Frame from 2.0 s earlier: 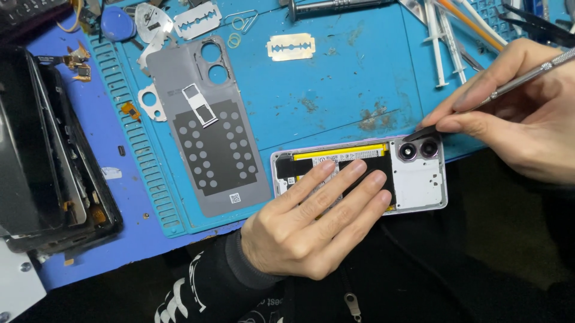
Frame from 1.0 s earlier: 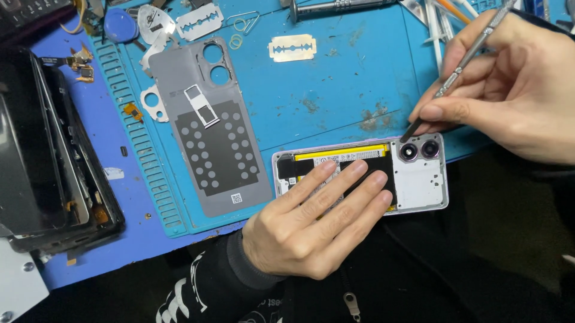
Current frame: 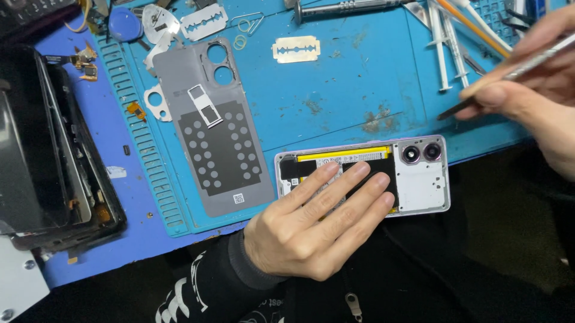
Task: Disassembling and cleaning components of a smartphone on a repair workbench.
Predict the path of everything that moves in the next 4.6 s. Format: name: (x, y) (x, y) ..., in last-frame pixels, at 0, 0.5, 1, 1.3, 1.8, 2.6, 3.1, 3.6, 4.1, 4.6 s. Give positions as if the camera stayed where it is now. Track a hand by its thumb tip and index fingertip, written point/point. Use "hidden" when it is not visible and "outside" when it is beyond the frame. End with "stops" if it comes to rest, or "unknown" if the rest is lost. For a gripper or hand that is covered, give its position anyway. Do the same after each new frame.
metal pry tool with flat blade: (519, 71) (517, 127) (512, 131) (512, 143) (503, 147) (501, 162) (515, 153) (499, 157) (512, 153) (507, 153)
right hand: (488, 89)/(501, 62) (467, 127)/(495, 109) (459, 125)/(487, 117) (464, 139)/(486, 127) (447, 138)/(473, 134) (438, 150)/(439, 145) (449, 147)/(467, 139) (440, 150)/(453, 143) (449, 142)/(457, 143) (447, 147)/(456, 138)

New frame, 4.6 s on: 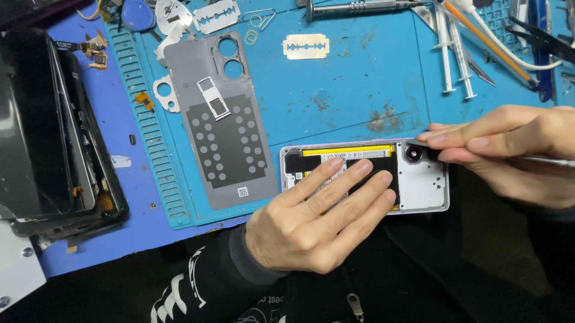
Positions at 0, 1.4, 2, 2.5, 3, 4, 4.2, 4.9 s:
metal pry tool with flat blade: (510, 156) (519, 151) (517, 150) (489, 155) (513, 149) (486, 152) (465, 158) (475, 156)
left hand: (368, 209)/(387, 191) (370, 209)/(388, 193) (368, 210)/(387, 193) (366, 210)/(384, 191) (365, 214)/(383, 194) (356, 216)/(378, 193) stops
right hand: (452, 149)/(462, 141) (459, 145)/(460, 141) (454, 142)/(464, 146) (435, 148)/(456, 134) (452, 146)/(454, 137) (430, 150)/(435, 145) (413, 155)/(424, 141) (425, 153)/(430, 144)

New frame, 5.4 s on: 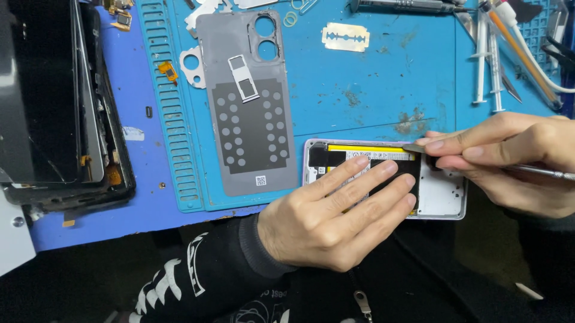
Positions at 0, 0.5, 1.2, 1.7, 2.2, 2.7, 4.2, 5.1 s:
metal pry tool with flat blade: (507, 166) (504, 164) (504, 161) (508, 164) (501, 164) (499, 164) (491, 166) (489, 169)
right hand: (451, 162)/(469, 145) (453, 157)/(463, 147) (453, 156)/(461, 153) (451, 157)/(470, 143) (444, 154)/(467, 144) (448, 158)/(460, 149) (432, 156)/(430, 152) (428, 155)/(439, 152)

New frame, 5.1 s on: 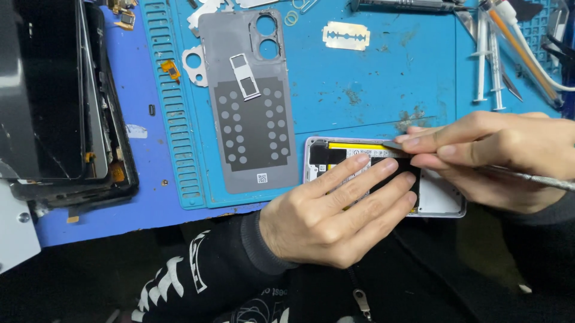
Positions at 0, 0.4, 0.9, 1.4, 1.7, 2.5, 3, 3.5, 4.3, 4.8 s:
metal pry tool with flat blade: (485, 168) (515, 154) (453, 141) (418, 150) (412, 156) (471, 129) (504, 118) (536, 107) (505, 122) (485, 174)
right hand: (426, 154)/(436, 151) (473, 138)/(480, 130) (430, 150)/(402, 126) (412, 146)/(399, 133) (414, 149)/(400, 126) (444, 139)/(448, 133) (541, 97)/(541, 125) (488, 109)/(503, 79) (453, 120)/(476, 114) (431, 162)/(436, 163)

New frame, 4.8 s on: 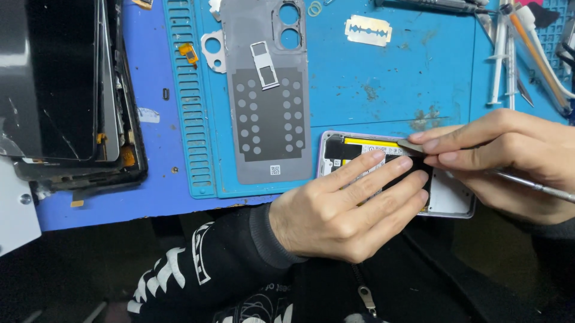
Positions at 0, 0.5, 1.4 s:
right hand: (442, 160)/(449, 161) (447, 172)/(441, 163) (452, 169)/(443, 161)

